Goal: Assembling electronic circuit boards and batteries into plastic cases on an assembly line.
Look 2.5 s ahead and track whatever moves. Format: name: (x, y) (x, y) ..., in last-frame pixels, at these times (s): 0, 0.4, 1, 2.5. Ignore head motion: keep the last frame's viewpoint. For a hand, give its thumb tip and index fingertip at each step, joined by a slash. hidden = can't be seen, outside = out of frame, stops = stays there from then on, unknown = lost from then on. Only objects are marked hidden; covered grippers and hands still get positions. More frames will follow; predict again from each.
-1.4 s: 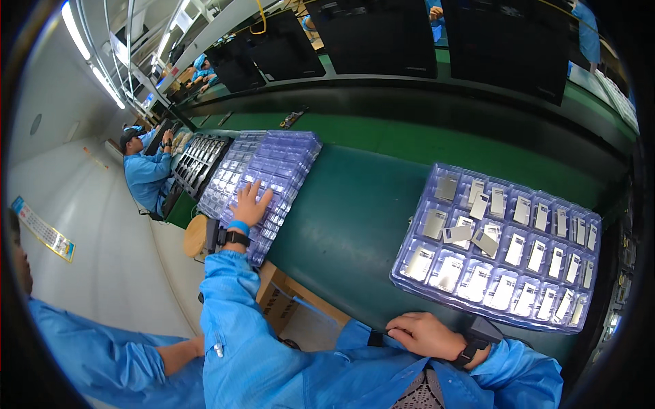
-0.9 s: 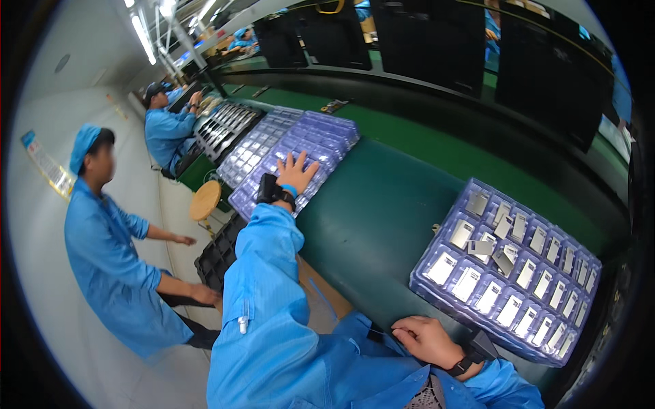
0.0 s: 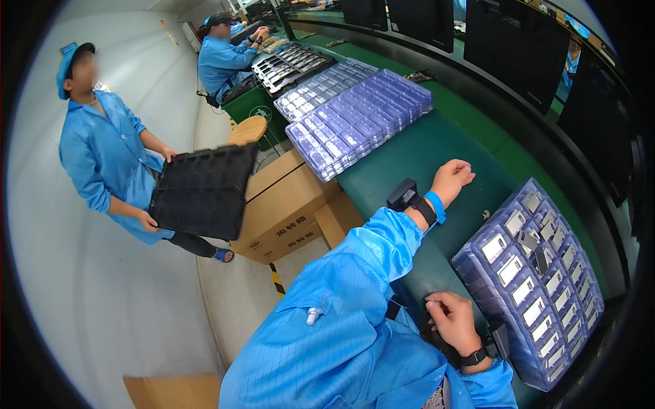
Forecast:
black plastic compartment tray: (203, 191) (203, 191) (221, 55) hidden
left hand: (469, 168)/(470, 167) (454, 167)/(462, 163) (184, 62)/(207, 56) unknown

